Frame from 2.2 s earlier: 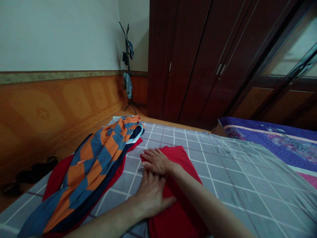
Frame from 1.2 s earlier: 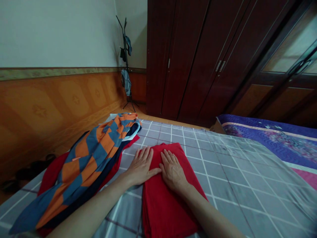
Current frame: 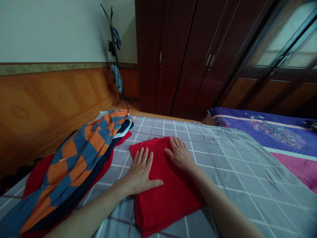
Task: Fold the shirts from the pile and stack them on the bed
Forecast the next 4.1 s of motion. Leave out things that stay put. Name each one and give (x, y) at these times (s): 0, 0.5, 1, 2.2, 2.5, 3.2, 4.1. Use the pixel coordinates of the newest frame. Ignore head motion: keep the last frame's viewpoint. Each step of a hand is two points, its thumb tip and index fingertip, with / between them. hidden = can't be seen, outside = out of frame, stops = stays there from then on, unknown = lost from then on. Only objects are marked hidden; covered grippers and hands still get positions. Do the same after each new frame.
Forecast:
left hand: (163, 182)/(152, 153) (164, 151)/(161, 141) (173, 137)/(170, 138) (169, 139)/(172, 140) (171, 138)/(172, 138) (171, 138)/(171, 138) (197, 161)/(196, 148)
right hand: (166, 150)/(170, 139) (172, 148)/(177, 146) (172, 149)/(178, 146) (177, 148)/(176, 147) (175, 148)/(177, 148) (166, 154)/(171, 143) (178, 221)/(172, 186)

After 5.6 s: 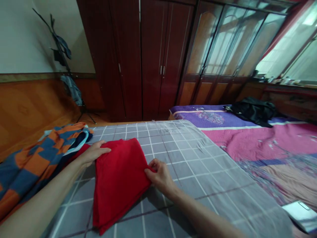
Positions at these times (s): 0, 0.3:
red folded shirt: (120, 177) (160, 150)
left hand: (114, 149)/(112, 145) (145, 130)/(142, 126)
right hand: (148, 169)/(149, 170) (183, 148)/(187, 150)

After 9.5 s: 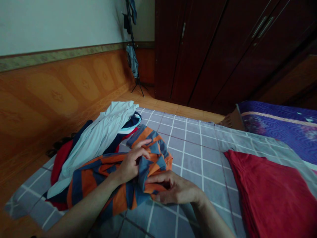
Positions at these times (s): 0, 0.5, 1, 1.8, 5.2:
orange and blue striped shirt: (126, 175) (123, 177) (120, 174) (119, 180) (250, 46)
left hand: (150, 163)/(151, 160) (99, 183)/(94, 181) (132, 195)/(140, 185) (104, 167)/(107, 163) unknown
right hand: (155, 202)/(142, 184) (168, 167)/(162, 149) (171, 156)/(169, 155) (167, 169)/(162, 147) unknown

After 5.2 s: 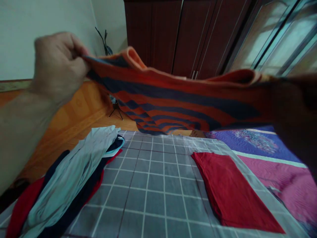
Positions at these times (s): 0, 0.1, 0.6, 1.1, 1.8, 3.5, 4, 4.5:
orange and blue striped shirt: (171, 102) (166, 127) (154, 192) (152, 187) (155, 174) (152, 175) (152, 175) (157, 170)

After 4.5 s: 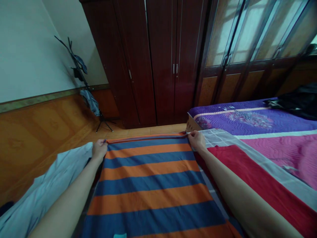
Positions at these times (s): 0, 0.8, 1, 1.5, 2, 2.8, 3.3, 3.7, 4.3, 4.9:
orange and blue striped shirt: (154, 188) (159, 188) (159, 189) (158, 190) (159, 189) (155, 197) (156, 202) (156, 200) (157, 201) (157, 208)
left hand: (107, 144)/(108, 143) (115, 146)/(114, 148) (114, 145)/(113, 147) (117, 145)/(117, 141) (129, 150)/(129, 142) (114, 155)/(115, 148) (89, 215)/(87, 221) (74, 218)/(74, 226) (130, 181)/(126, 167) (109, 187)/(107, 174)
right hand: (187, 134)/(189, 135) (185, 137)/(186, 141) (187, 136)/(188, 140) (185, 137)/(187, 137) (184, 135)/(183, 135) (172, 143)/(172, 136) (170, 147)/(170, 142) (170, 148)/(170, 143) (170, 148)/(171, 143) (171, 145)/(172, 144)

